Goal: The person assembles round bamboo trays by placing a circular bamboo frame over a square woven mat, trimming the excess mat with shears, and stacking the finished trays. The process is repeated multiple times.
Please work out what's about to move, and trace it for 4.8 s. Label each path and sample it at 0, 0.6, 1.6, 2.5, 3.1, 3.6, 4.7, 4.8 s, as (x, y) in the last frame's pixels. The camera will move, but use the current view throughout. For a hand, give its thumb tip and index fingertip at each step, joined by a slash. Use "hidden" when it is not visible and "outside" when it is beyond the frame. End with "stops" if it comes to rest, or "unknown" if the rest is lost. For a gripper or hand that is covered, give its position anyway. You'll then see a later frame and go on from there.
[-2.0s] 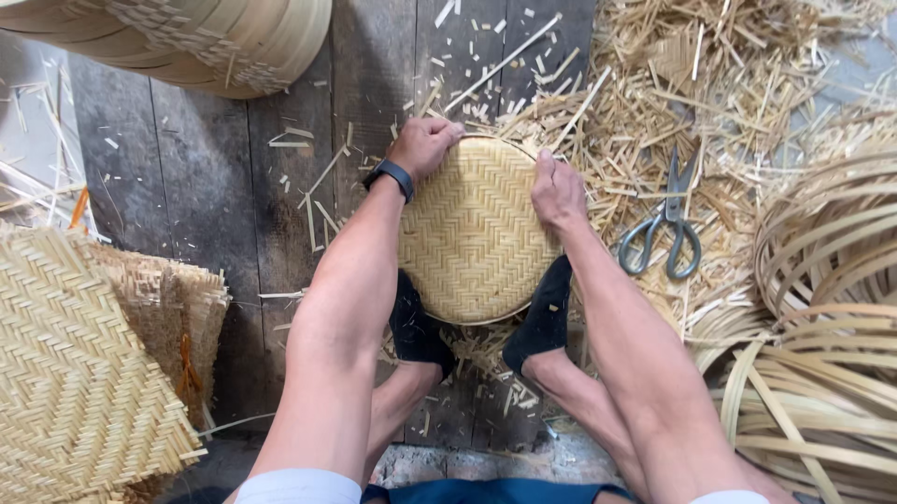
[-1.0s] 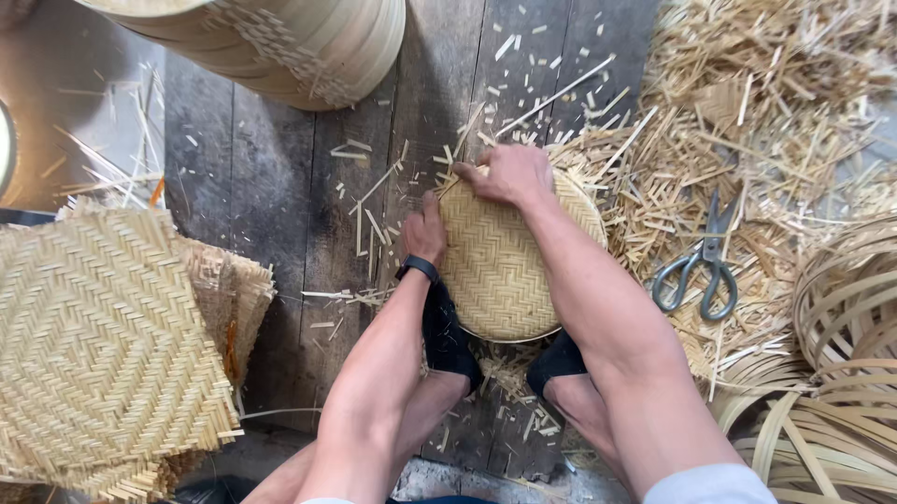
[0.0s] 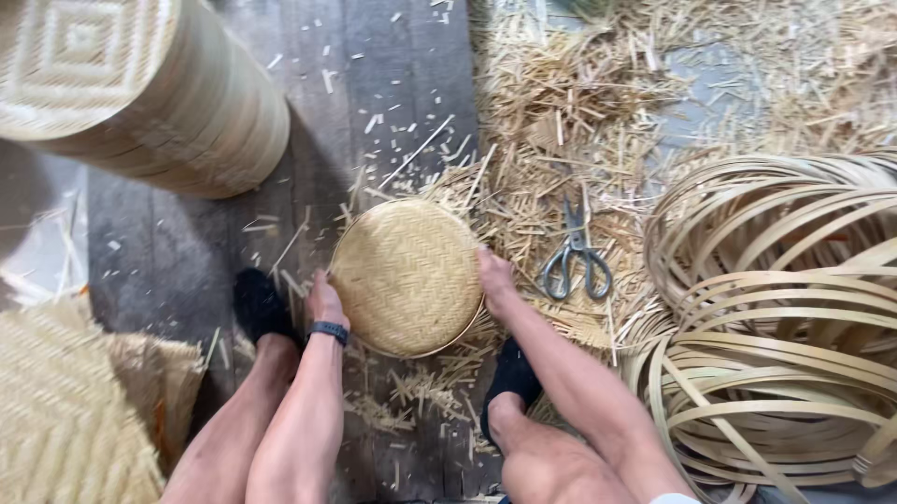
round woven bamboo tray: (406, 277) (427, 278) (438, 295) (424, 281) (427, 283) (427, 285) (424, 293) (424, 293)
round wooden mold: hidden (428, 277) (439, 294) (425, 280) (427, 282) (427, 284) (422, 292) (423, 293)
metal shears: (575, 248) (575, 248) (581, 240) (556, 297) (510, 278) (511, 260) (507, 256) (495, 249)
left hand: (319, 271)/(332, 277) (341, 251)/(356, 252) (460, 273)/(409, 254) (468, 302)/(443, 250) (465, 313)/(451, 256) (460, 318)/(453, 259) (474, 302)/(429, 271) (473, 308)/(433, 270)
right hand: (482, 248)/(470, 257) (508, 247)/(493, 255) (565, 271)/(590, 258) (561, 315)/(565, 308) (523, 306)/(537, 288) (526, 268)/(535, 271) (518, 274)/(535, 258) (510, 264)/(523, 251)

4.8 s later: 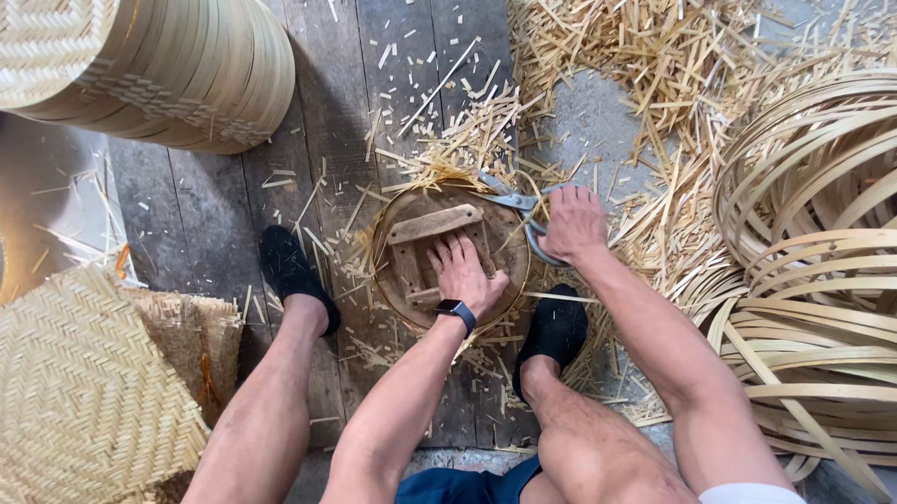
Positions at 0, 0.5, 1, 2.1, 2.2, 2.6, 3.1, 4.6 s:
metal shears: (530, 207) (538, 214) (538, 218) (535, 214) (526, 208) (518, 210) (518, 208) (569, 195)
left hand: (504, 273)/(460, 231) (495, 301)/(468, 241) (470, 320)/(471, 257) (495, 290)/(472, 228) (493, 299)/(481, 234) (468, 315)/(490, 254) (507, 272)/(459, 234) (441, 332)/(474, 281)
right hand: (548, 222)/(564, 207) (561, 222)/(572, 217) (553, 229)/(575, 224) (541, 225)/(562, 210) (552, 218)/(563, 212) (538, 215)/(561, 206) (544, 224)/(557, 208) (586, 208)/(597, 217)

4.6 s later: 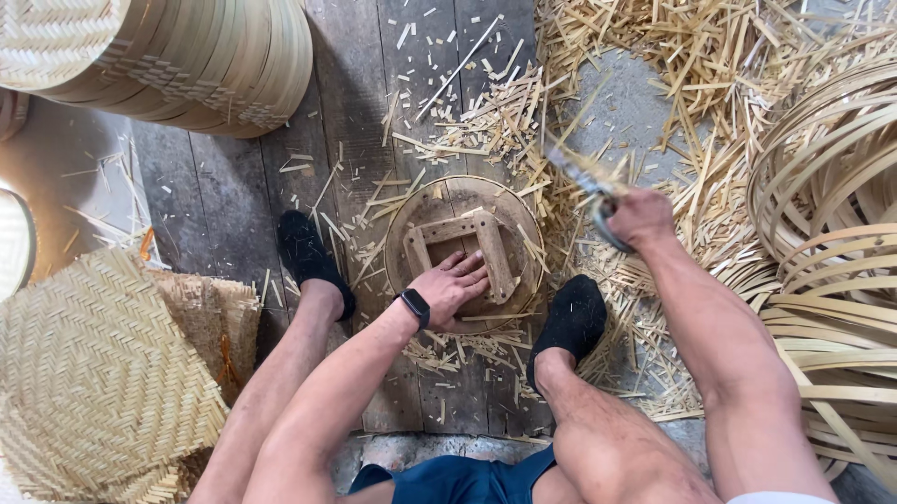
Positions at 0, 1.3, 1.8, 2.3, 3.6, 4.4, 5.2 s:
round woven bamboo tray: (464, 253) (467, 259) (476, 255) (467, 216) (398, 197) (548, 207) (465, 200)
round wooden mold: (461, 258) (444, 258) (444, 258) (444, 258) (489, 256) (438, 223) (438, 223)
metal shears: (591, 189) (632, 176) stops
left hand: (454, 325)/(490, 275) (409, 216)/(402, 211) (404, 279)/(405, 287) (433, 285)/(437, 292) (265, 178)/(294, 213) (590, 317)/(584, 273) (523, 290)/(518, 254)
right hand: (609, 202)/(621, 212) (557, 261)/(573, 240) (547, 275)/(556, 259) (542, 242)/(549, 245) (561, 239)/(519, 235) (547, 307)/(559, 281) (545, 289)/(550, 289)

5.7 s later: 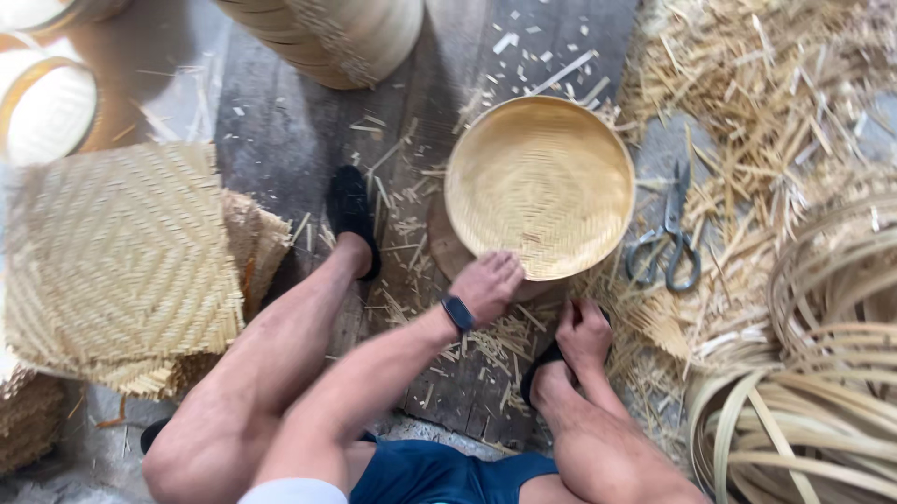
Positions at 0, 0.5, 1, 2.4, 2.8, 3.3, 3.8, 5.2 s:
round woven bamboo tray: (540, 188) outside outside hidden hidden hidden hidden (197, 8)
square woven bamboo mat: (123, 255) (123, 255) (123, 255) (509, 225) (512, 213) (536, 188) (518, 211) (523, 217)
square woven bamboo mat: hidden hidden hidden (516, 229) (518, 219) (588, 212) (521, 215) hidden
left hand: (504, 286)/(522, 263) outside outside (489, 327)/(509, 282) (440, 216)/(423, 219) (503, 253)/(499, 258) (442, 214)/(426, 209) (518, 141)/(545, 161)
right hand: (568, 300)/(570, 302) (570, 290)/(574, 296) (572, 289)/(575, 295) (587, 249)/(586, 245) (580, 249)/(615, 237) (509, 267)/(517, 227) (508, 263)/(515, 223) outside

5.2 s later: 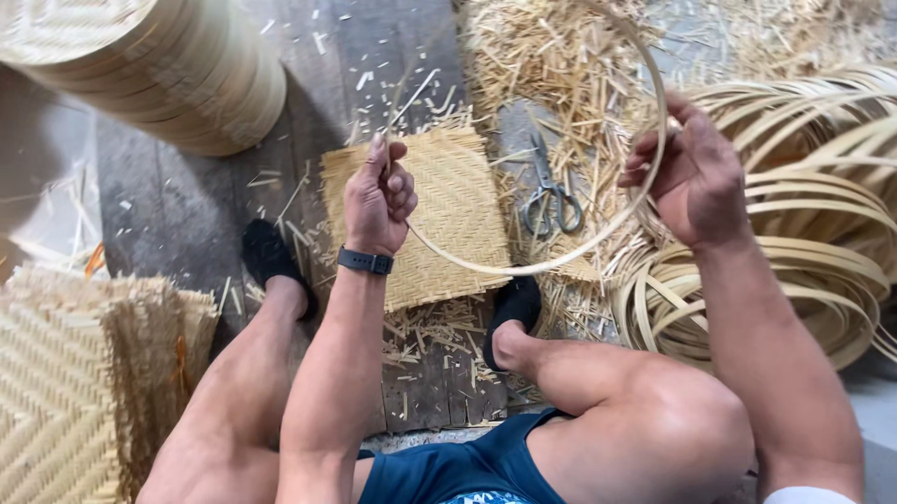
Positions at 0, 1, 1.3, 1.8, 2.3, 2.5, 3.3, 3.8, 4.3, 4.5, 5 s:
thin bamboo hoop: (523, 133) (452, 151) (440, 177) (432, 213) (422, 202) (416, 172) (405, 222) (405, 218) (403, 220) (397, 215) (398, 207)
left hand: (371, 140)/(400, 150) (332, 164)/(297, 148) (306, 167)/(328, 202) (315, 188)/(335, 206) (304, 181)/(326, 205) (296, 204)/(329, 211) (340, 253)/(326, 244) (342, 254)/(332, 248) (342, 258)/(332, 255) (341, 245)/(315, 230) (377, 149)/(376, 143)
right hand: (691, 117)/(649, 107) (566, 68)/(534, 90) (547, 112)/(529, 148) (544, 145)/(528, 177) (534, 145)/(517, 172) (534, 145)/(512, 166) (475, 214)/(478, 200) (475, 209)/(478, 200) (474, 213)/(480, 203) (421, 252)/(432, 189) (393, 275)/(376, 235)

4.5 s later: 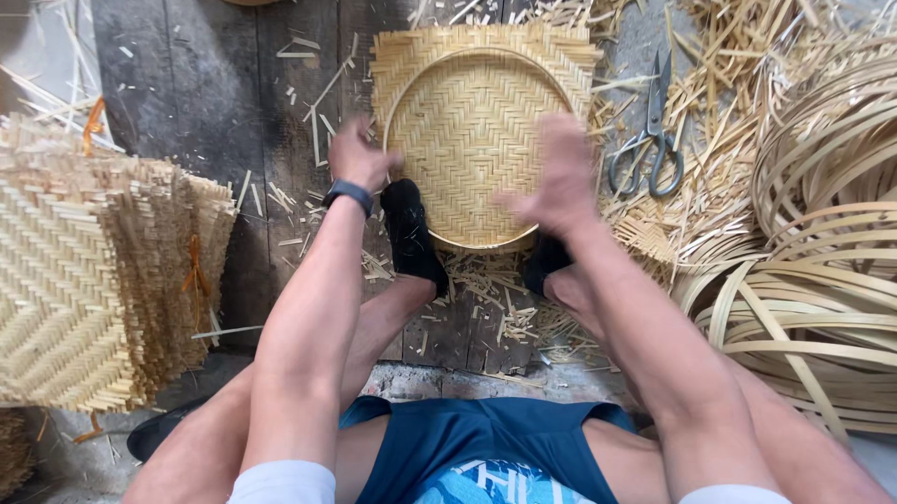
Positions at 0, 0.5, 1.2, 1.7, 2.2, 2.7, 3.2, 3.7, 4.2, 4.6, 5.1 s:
round wooden mold: hidden hidden hidden hidden hidden hidden (491, 183) (492, 197) (489, 204) (484, 180) (485, 180)
metal shears: (653, 134) (653, 134) (653, 134) (653, 134) (653, 134) (653, 134) (653, 134) (653, 134) (632, 157) (615, 205) (585, 191)
square woven bamboo mat: (482, 137) (487, 129) (482, 171) (480, 168) (476, 124) (460, 180) (489, 184) (490, 200) (487, 204) (482, 184) (483, 184)
thin bamboo hoop: (481, 147) (483, 134) (482, 166) (480, 168) (476, 126) (460, 181) (489, 185) (491, 197) (487, 204) (482, 181) (484, 181)
left hand: (397, 157)/(368, 127) (472, 34)/(472, 20) (473, 66)/(468, 78) (401, 94)/(395, 140) (350, 96)/(360, 120) (348, 153)/(347, 161) (399, 142)/(413, 137) (462, 211)/(414, 166) (534, 189)/(468, 150) (529, 210)/(522, 149) (531, 216)/(526, 151)
right hand: (497, 201)/(538, 125) (454, 220)/(446, 163) (551, 94)/(552, 119) (575, 95)/(568, 118) (743, 89)/(727, 116) (562, 166)/(540, 171) (598, 166)/(571, 156) (512, 189)/(516, 131) (606, 199)/(645, 180) (596, 230)/(614, 234) (593, 205)/(606, 209)

